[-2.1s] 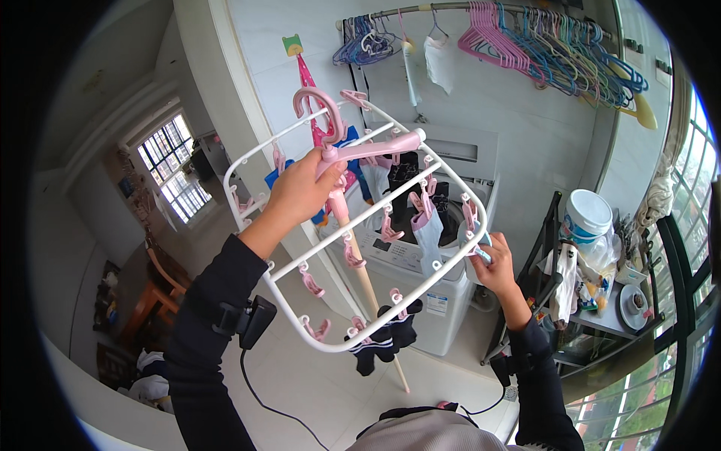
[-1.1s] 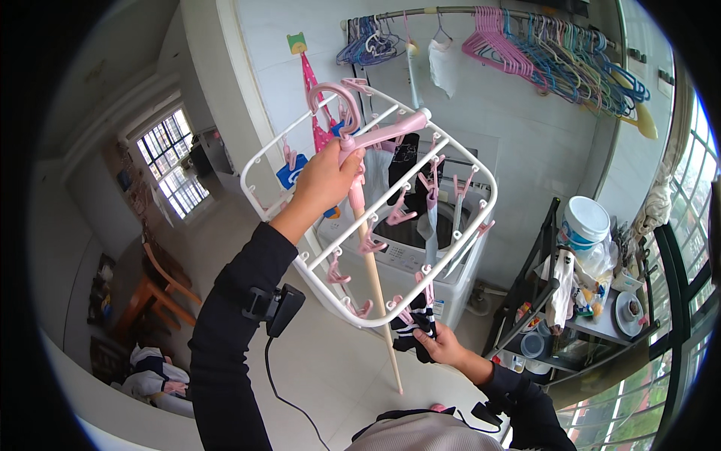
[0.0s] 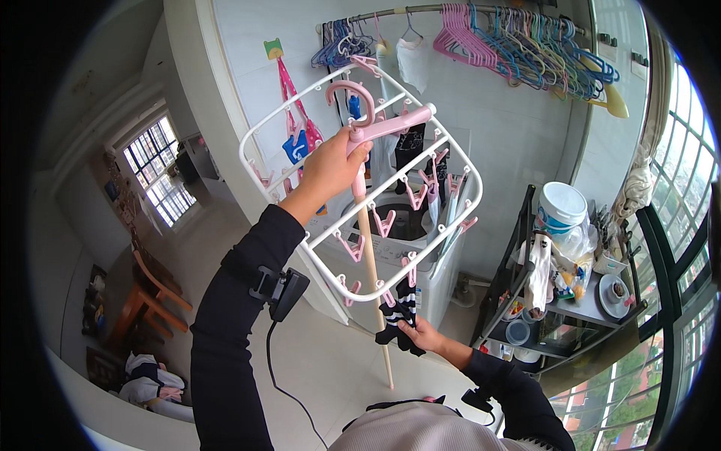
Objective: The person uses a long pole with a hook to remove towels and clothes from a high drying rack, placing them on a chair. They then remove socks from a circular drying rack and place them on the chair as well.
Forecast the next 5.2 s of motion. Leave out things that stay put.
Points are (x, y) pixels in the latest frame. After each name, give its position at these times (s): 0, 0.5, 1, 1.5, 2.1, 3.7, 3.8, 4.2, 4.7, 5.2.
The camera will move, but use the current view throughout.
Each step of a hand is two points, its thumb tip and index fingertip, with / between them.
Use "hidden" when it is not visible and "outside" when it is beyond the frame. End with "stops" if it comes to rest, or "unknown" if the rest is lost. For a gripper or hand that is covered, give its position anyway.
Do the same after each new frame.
pink and white clip hanger: (363, 180) (380, 183) (375, 199) (383, 208) (358, 226) (321, 237) (321, 237) (318, 240) (330, 235) (338, 235)
wooden pole with pink hook: (370, 257) (359, 259) (363, 262) (366, 271) (342, 285) (339, 289) (339, 289) (336, 292) (327, 300) (332, 301)
black sock with white stripes: (408, 316) (421, 359) (399, 277) (388, 251) (361, 269) (339, 272) (339, 272) (336, 275) (351, 274) (334, 254)
black sock with white stripes: (392, 321) (414, 354) (395, 282) (389, 270) (363, 284) (343, 297) (343, 297) (340, 299) (356, 253) (351, 264)
black patterned sock: (437, 171) (439, 175) (446, 189) (455, 203) (437, 216) (404, 220) (404, 221) (402, 229) (419, 231) (420, 223)
left hand: (368, 144)/(358, 139) (341, 143)/(336, 143) (357, 148)/(352, 150) (362, 154)/(354, 155) (325, 177)/(325, 165) (291, 194)/(293, 182) (290, 193)/(293, 181) (288, 199)/(292, 182) (289, 195)/(291, 183) (295, 193)/(295, 183)
right hand: (397, 324)/(390, 323) (410, 357)/(408, 352) (392, 282)/(397, 258) (389, 217)/(394, 208) (336, 239)/(341, 226) (322, 253)/(332, 230) (321, 254)/(331, 230) (319, 257)/(328, 232) (345, 256)/(350, 239) (317, 229)/(319, 215)

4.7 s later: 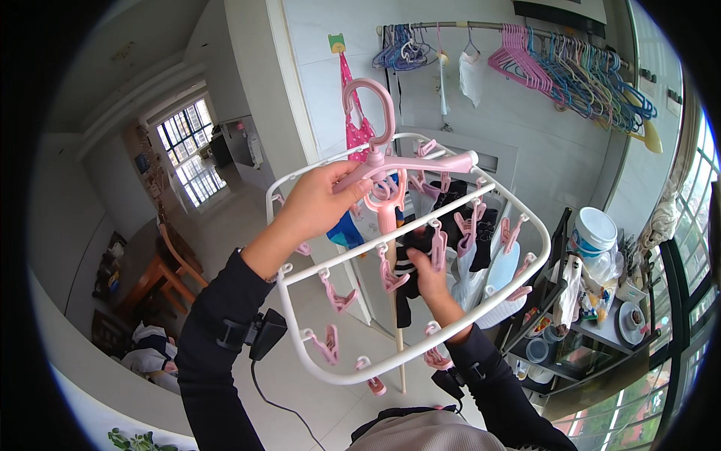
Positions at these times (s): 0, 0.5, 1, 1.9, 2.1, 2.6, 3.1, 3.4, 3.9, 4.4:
pink and white clip hanger: (400, 229) (408, 230) (405, 232) (391, 235) (390, 237) (405, 239) (407, 244) (409, 244) (408, 247) (407, 250)
wooden pole with pink hook: (395, 290) (399, 291) (393, 292) (366, 304) stops
black sock with white stripes: (406, 271) (390, 249) (372, 246) (368, 261) (366, 259) (368, 255) (362, 254) (358, 257) (330, 262) (342, 269)
black sock with white stripes: (413, 250) (405, 261) (384, 268) (367, 213) (364, 212) (383, 252) (380, 254) (381, 254) (380, 249) (375, 249)
black patterned sock: (484, 235) (486, 227) (487, 226) (469, 237) (466, 245) (484, 232) (491, 240) stops
left hand: (368, 184)/(365, 174) (373, 184)/(370, 174) (374, 183)/(369, 173) (278, 194)/(280, 173) (262, 211)/(268, 191) (295, 258)/(283, 228) (282, 256)/(326, 238) (278, 264)/(316, 237) (281, 264)/(310, 239) (283, 269)/(313, 238)
right hand: (403, 252)/(408, 236) (377, 223)/(379, 210) (352, 201)/(357, 174) (339, 222)/(342, 199) (337, 226)/(339, 206) (348, 226)/(354, 189) (343, 222)/(346, 193) (342, 226)/(347, 196) (346, 219)/(350, 196) (346, 217)/(353, 185)

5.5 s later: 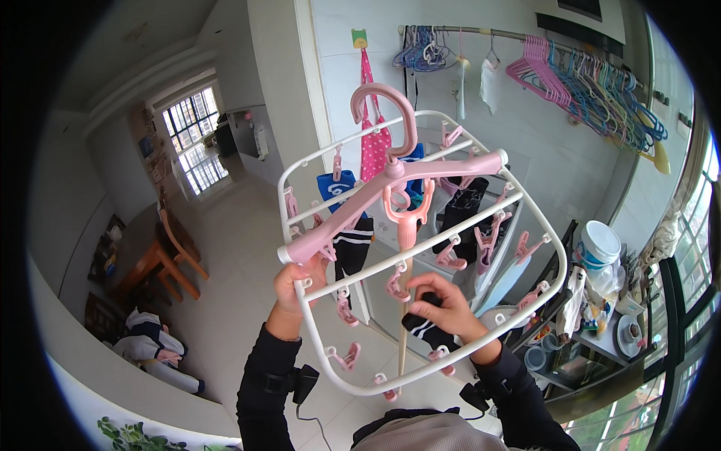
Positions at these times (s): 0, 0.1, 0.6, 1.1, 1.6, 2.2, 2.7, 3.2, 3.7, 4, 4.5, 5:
black sock with white stripes: (351, 250) (351, 249) (375, 244) (372, 243) (386, 235) (362, 246) (368, 237) (369, 237) (372, 245) (369, 241) stops
black sock with white stripes: (428, 327) (428, 327) (409, 333) (397, 322) (355, 328) (357, 320) (382, 302) (376, 307) (376, 315) (378, 325) (371, 316) (378, 316)
black patterned sock: (496, 235) (496, 235) (500, 254) (504, 259) (502, 259) (498, 270) (489, 249) (489, 250) (502, 271) (503, 264) (495, 287) (497, 258)
left hand: (300, 268)/(316, 234) (300, 265)/(318, 228) (298, 254)/(319, 229) (346, 310)/(348, 295) (344, 300)/(344, 289) (354, 298)/(351, 289) (247, 276)/(250, 260) (335, 204)/(343, 174) (330, 212)/(341, 183) stops
right hand: (410, 308)/(410, 285) (403, 316)/(405, 279) (385, 299)/(383, 285) (374, 292)/(381, 277) (364, 301)/(379, 264) (364, 297)/(368, 283) (365, 296)/(377, 266) (379, 319)/(395, 264) (535, 270)/(537, 253) (491, 284)/(495, 275) (479, 291)/(483, 283) (494, 236)/(503, 217)

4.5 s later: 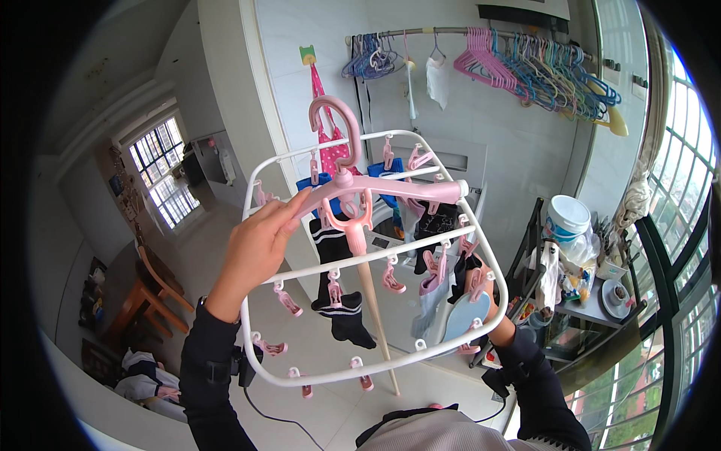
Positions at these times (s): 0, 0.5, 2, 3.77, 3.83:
pink and white clip hanger: (368, 248) (381, 241) (398, 249) (379, 237) (379, 237)
black sock with white stripes: (331, 244) (333, 241) (353, 252) hidden hidden
black sock with white stripes: (344, 313) (350, 314) (374, 315) (351, 310) (353, 310)
black patterned sock: (464, 273) (461, 245) (412, 281) (352, 240) (351, 240)
left hand: (291, 222)/(301, 194) (292, 228)/(300, 198) (316, 229)/(321, 197) (343, 238)/(347, 229) (342, 237)/(345, 228)
right hand: (449, 278)/(452, 271) (454, 224)/(462, 206) (416, 252)/(417, 231) (351, 222)/(359, 200) (350, 225)/(357, 201)

